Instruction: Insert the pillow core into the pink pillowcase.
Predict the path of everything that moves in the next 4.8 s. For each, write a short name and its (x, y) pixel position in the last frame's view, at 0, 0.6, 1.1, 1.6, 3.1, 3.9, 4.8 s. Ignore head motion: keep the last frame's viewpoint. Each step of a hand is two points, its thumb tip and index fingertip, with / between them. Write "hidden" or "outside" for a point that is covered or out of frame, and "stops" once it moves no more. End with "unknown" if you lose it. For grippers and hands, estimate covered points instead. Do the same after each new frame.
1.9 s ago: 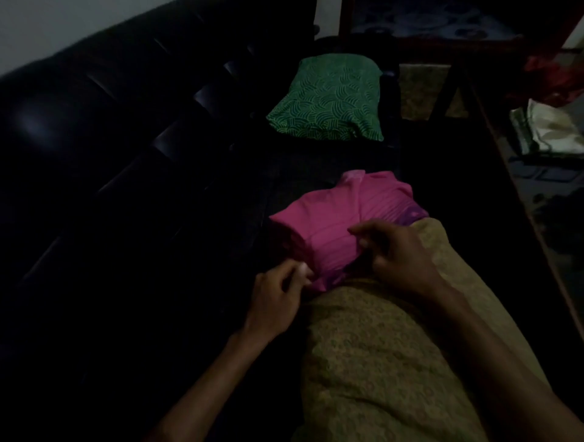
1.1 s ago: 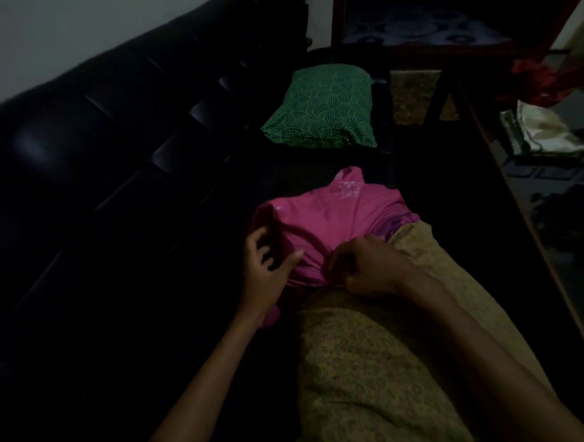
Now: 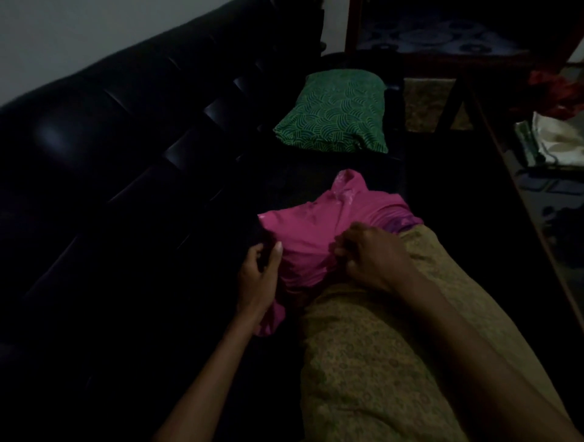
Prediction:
pink pillowcase: (324, 228) (329, 223) (347, 208) (355, 196) (364, 212) (348, 214) (325, 225)
yellow patterned pillow core: (392, 355) (383, 344) (381, 327) (363, 324) (386, 350) (288, 333) (305, 334)
left hand: (279, 244)/(275, 247) (308, 256)/(280, 227) (307, 246)/(273, 212) (303, 215)/(286, 188) (324, 262)/(331, 259) (264, 235)/(272, 227) (315, 257)/(309, 262)
right hand: (341, 255)/(342, 253) (350, 229)/(356, 234) (386, 224)/(405, 241) (358, 225)/(376, 232) (436, 266)/(435, 255) (361, 268)/(365, 272) (390, 246)/(390, 248)

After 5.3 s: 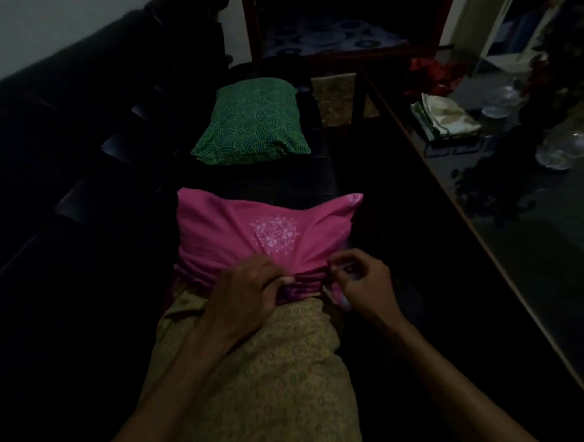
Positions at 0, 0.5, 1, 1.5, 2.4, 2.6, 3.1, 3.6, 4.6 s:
pink pillowcase: (263, 241) (270, 241) (271, 234) (270, 232) (289, 261) (286, 259) (294, 260) (288, 256) (282, 245)
yellow patterned pillow core: (260, 365) (261, 366) (263, 360) (263, 363) (257, 409) (261, 403) (261, 384) (258, 381) (256, 363)
left hand: (287, 277)/(284, 281) (271, 267)/(270, 256) (298, 269)/(302, 266) (292, 270)/(296, 269) (293, 327)/(292, 324) (295, 332)/(298, 322) (293, 265)/(288, 266) (283, 266)/(285, 260) (284, 246)/(281, 230)
right hand: (334, 271)/(332, 263) (344, 303)/(330, 294) (324, 270)/(323, 264) (324, 268)/(328, 261) (346, 302)/(349, 291) (330, 277)/(341, 259) (326, 284)/(330, 287) (327, 284)/(318, 278) (327, 248)/(324, 239)

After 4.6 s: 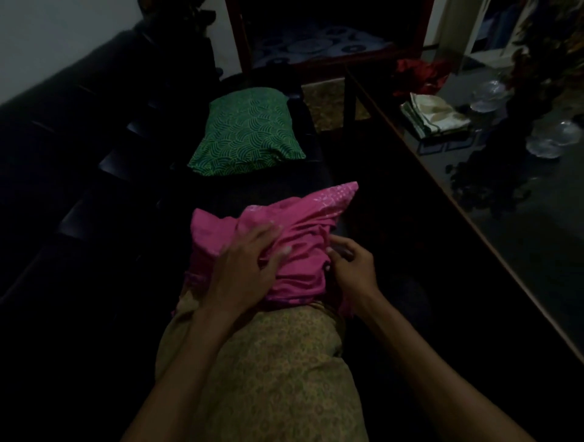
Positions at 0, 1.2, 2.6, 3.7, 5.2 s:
pink pillowcase: (283, 250) (216, 250) (235, 246) (293, 259) (297, 264)
yellow patterned pillow core: (265, 369) (239, 369) (242, 387) (278, 390) (278, 379)
left hand: (285, 250)/(281, 235) (173, 219)/(183, 226) (269, 284)/(261, 263) (267, 278)/(270, 254) (304, 245)/(296, 235)
right hand: (328, 250)/(324, 241) (251, 229)/(247, 234) (288, 262)/(281, 268) (340, 269)/(340, 279) (317, 248)/(307, 243)

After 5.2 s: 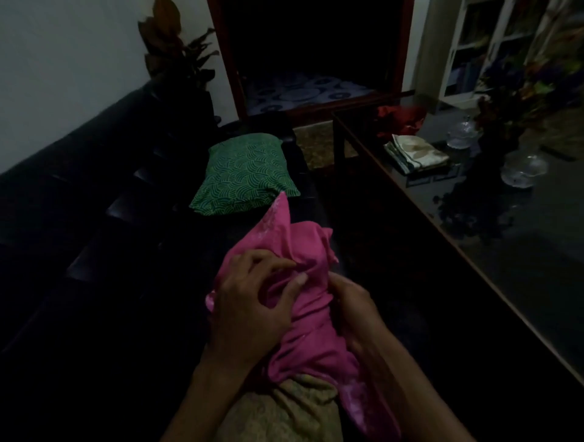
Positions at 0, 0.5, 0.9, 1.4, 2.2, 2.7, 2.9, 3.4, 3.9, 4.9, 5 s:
pink pillowcase: (297, 296) (318, 314) (329, 306) (307, 293) (286, 306) (277, 309) (281, 314) (287, 312) (284, 313) (297, 312) (293, 312)
yellow patterned pillow core: (283, 415) (291, 432) (297, 433) (286, 424) (278, 428) (276, 437) outside (265, 431) (268, 421) (271, 426) (269, 422)
left hand: (302, 277)/(294, 269) (318, 301)/(308, 295) (328, 310)/(319, 302) (297, 292)/(297, 289) (272, 303)/(274, 294) (263, 312)/(262, 302) (265, 337)/(261, 336) (272, 255)/(270, 251) (262, 257)/(259, 253) (291, 250)/(276, 260) (298, 251)/(289, 248)
right hand: (315, 280)/(305, 276) (348, 323)/(338, 315) (378, 285)/(372, 279) (331, 289)/(341, 305) (311, 289)/(311, 277) (295, 280)/(303, 289) (303, 283)/(319, 293) (306, 261)/(302, 261) (309, 262)/(307, 261) (318, 256)/(312, 258) (320, 258)/(314, 263)

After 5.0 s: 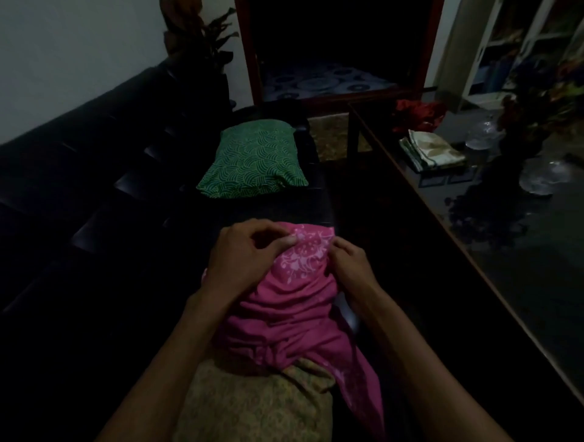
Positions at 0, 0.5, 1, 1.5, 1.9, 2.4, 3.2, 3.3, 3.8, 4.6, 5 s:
pink pillowcase: (287, 299) (290, 297) (286, 286) (320, 284) (328, 285) (311, 280) (246, 221) (255, 232) (294, 241) (343, 253) (319, 248)
yellow patterned pillow core: (254, 403) (262, 395) (249, 408) (278, 390) (283, 396) (278, 398) (194, 355) (195, 362) (219, 379) (255, 341) (260, 349)
left hand: (297, 238)/(288, 234) (279, 249)/(279, 244) (260, 277)/(258, 269) (278, 268)/(272, 265) (277, 280)/(265, 291) (253, 267)/(252, 263) (235, 218)/(214, 210) (258, 264)/(242, 235) (308, 291)/(317, 256) (339, 242)/(341, 237) (309, 223)/(280, 248)
right hand: (320, 247)/(314, 252) (342, 246)/(337, 257) (289, 287)/(337, 254) (352, 294)/(359, 281) (361, 296)/(392, 276) (324, 296)/(324, 295) (283, 244)/(275, 229) (289, 224)/(286, 216) (326, 236)/(346, 219) (371, 246)/(385, 222) (340, 246)/(360, 233)

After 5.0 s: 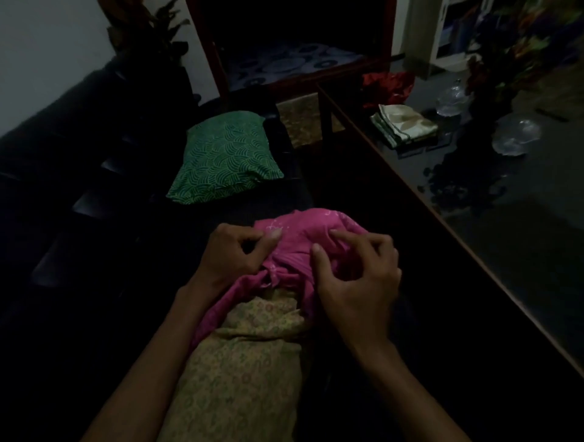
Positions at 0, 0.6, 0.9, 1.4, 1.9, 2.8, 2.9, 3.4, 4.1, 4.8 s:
pink pillowcase: (292, 253) (299, 259) (285, 253) (298, 263) (300, 265) (282, 271) (287, 276) (294, 268) (269, 260) (255, 268)
yellow patterned pillow core: (242, 372) (249, 376) (237, 390) (255, 378) (265, 379) (237, 395) (236, 398) (239, 391) (216, 388) (207, 409)
left hand: (278, 227)/(253, 257) (297, 248)/(295, 250) (260, 224)/(255, 245) (262, 228)/(264, 238) (287, 256)/(280, 260) (275, 254)/(272, 258) (267, 249)/(266, 254) (271, 259)/(267, 259) (241, 257)/(226, 266) (234, 268)/(231, 262)
right hand: (313, 249)/(332, 232) (313, 258)/(324, 239) (283, 292)/(274, 274) (349, 248)/(357, 243) (326, 218)/(322, 224) (291, 273)/(294, 271) (324, 262)/(324, 258) (331, 223)/(323, 214) (285, 177)/(294, 174) (250, 191)/(258, 174)

